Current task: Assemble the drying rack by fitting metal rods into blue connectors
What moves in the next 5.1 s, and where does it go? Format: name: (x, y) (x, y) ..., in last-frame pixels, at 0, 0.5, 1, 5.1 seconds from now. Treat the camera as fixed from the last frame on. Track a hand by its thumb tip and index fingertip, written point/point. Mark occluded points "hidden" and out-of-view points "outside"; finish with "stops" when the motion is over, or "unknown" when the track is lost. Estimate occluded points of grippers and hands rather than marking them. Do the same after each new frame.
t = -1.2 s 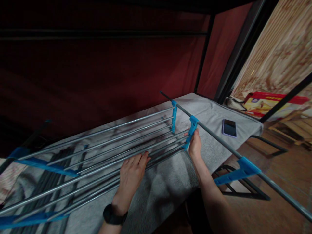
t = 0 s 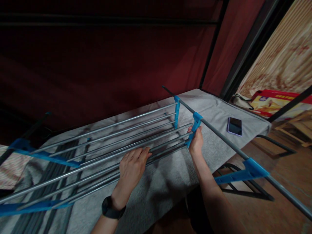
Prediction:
metal drying rack with blue connectors: (136, 142) (138, 142) (128, 147) (128, 151)
silver metal rod: (141, 161) (142, 161) (138, 167) (137, 172)
left hand: (149, 155)/(149, 149) (150, 155)/(150, 149) (150, 156)/(149, 150) (8, 217)/(13, 206)

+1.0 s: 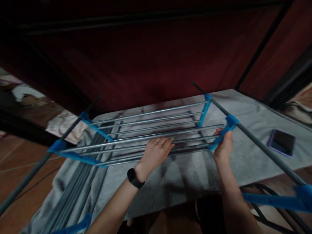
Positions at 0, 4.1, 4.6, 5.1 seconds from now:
metal drying rack with blue connectors: (154, 134) (152, 138) (152, 137) (147, 141)
left hand: (173, 147)/(172, 142) (78, 160)/(79, 154) (79, 159)/(82, 155) (65, 169)/(72, 162)

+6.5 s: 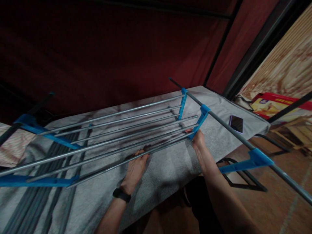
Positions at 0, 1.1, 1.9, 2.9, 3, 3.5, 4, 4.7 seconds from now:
metal drying rack with blue connectors: (139, 136) (140, 136) (141, 131) (146, 132) (147, 132) (146, 133) (142, 132) (144, 136)
left hand: (146, 158)/(149, 154) (148, 157)/(150, 155) (150, 161)/(148, 150) (204, 163)/(205, 160) (205, 163)/(206, 161) (207, 164)/(205, 164) (200, 162)/(203, 157) (175, 165)/(180, 162)

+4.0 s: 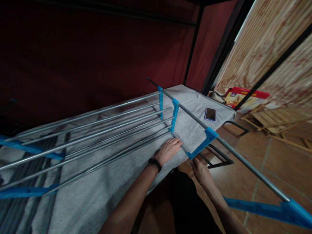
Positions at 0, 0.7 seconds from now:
left hand: (179, 149)/(182, 145) (157, 155)/(162, 151)

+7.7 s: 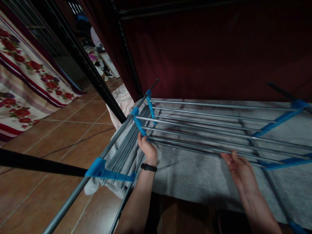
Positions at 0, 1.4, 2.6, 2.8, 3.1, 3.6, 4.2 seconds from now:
left hand: (146, 136)/(144, 132) (149, 133)/(148, 131) stops
right hand: (231, 152)/(235, 157) (231, 153)/(225, 159) (191, 147)/(191, 146) stops

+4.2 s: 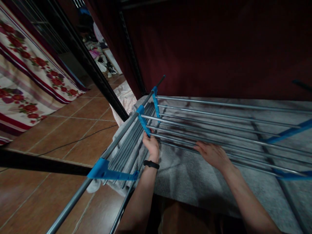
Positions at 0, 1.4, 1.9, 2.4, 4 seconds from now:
metal drying rack with blue connectors: (205, 131) (212, 131) (210, 132) (213, 130) (214, 128)
silver metal rod: (205, 151) (209, 155) (209, 154) (220, 154) (220, 154)
left hand: (154, 131)/(153, 130) (153, 138)/(153, 136) unknown
right hand: (196, 147)/(197, 150) (198, 157)/(195, 150) (201, 155)/(194, 152) (202, 164)/(199, 162) outside

